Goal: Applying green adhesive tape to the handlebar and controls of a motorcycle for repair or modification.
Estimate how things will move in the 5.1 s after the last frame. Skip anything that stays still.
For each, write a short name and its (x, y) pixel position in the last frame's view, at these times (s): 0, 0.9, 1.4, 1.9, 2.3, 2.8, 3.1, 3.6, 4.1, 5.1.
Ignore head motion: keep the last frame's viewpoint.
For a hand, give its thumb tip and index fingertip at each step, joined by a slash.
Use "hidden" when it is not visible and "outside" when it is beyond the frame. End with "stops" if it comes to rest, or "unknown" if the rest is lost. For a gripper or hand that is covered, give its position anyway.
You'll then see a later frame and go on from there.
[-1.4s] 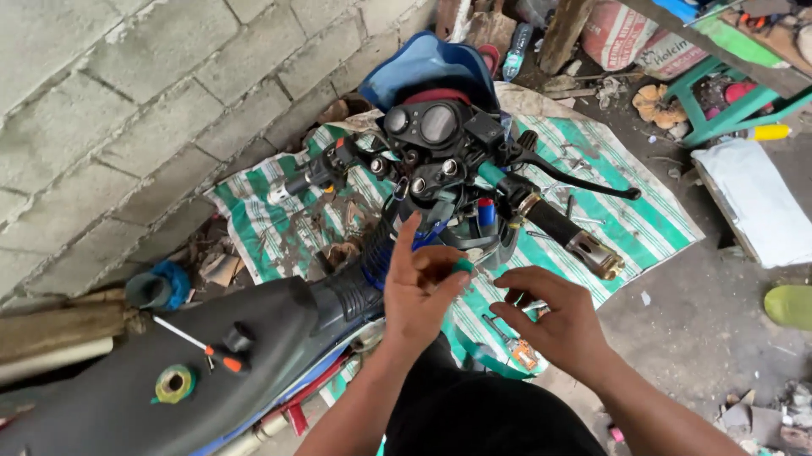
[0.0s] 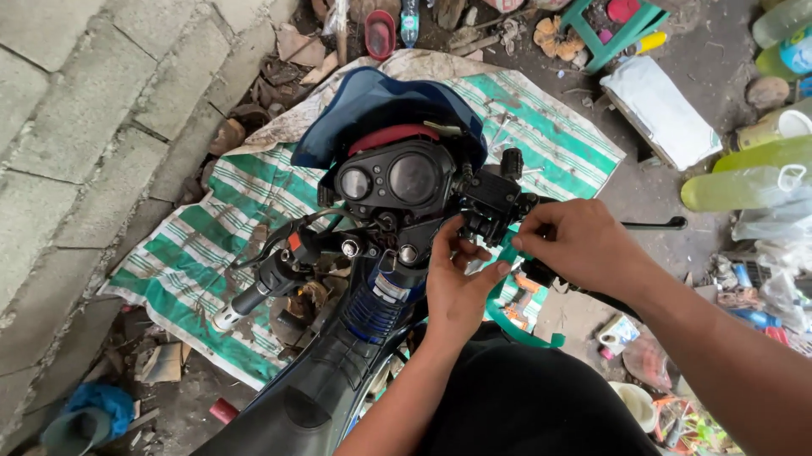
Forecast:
green tape strip: (495, 301) (491, 306) (488, 317) (488, 316) (487, 320) (486, 321) (489, 312) (485, 304) (490, 297) (521, 288)
left hand: (503, 267)/(457, 223) (506, 263)/(462, 221) (505, 261)/(459, 222) (506, 264)/(461, 226) (507, 263)/(462, 223) (507, 261)/(461, 222) (505, 260)/(459, 221) (523, 237)/(527, 220) (522, 228)/(512, 237) (533, 223)/(519, 233)
right hand: (518, 238)/(519, 239) (514, 232)/(518, 235) (522, 233)/(530, 221) (537, 270)/(510, 233) (556, 275)/(525, 247) (498, 284)/(498, 289) (501, 284)/(493, 290) (494, 275)/(497, 287) (494, 274)/(500, 278) (489, 317)/(514, 283)

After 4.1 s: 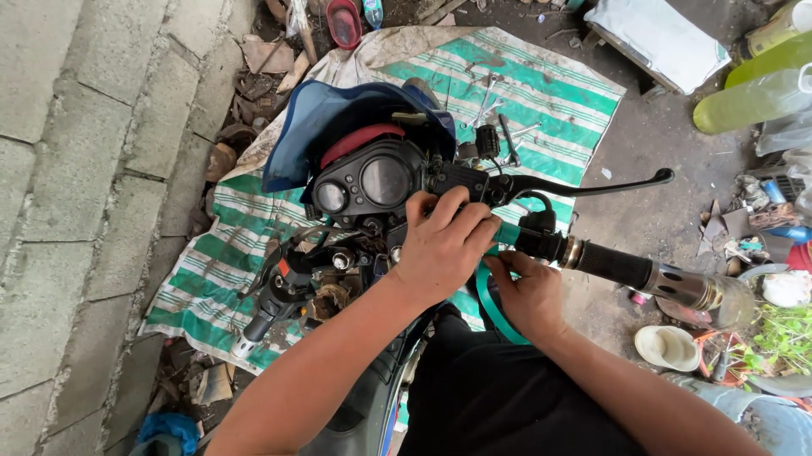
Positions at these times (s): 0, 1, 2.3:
green tape strip: (483, 286) (505, 280) (500, 290)
left hand: (496, 215)/(487, 227) (504, 210)/(493, 223) (491, 267)/(493, 267)
right hand: (489, 258)/(496, 261) (495, 299)/(516, 258) (493, 326)/(497, 318)

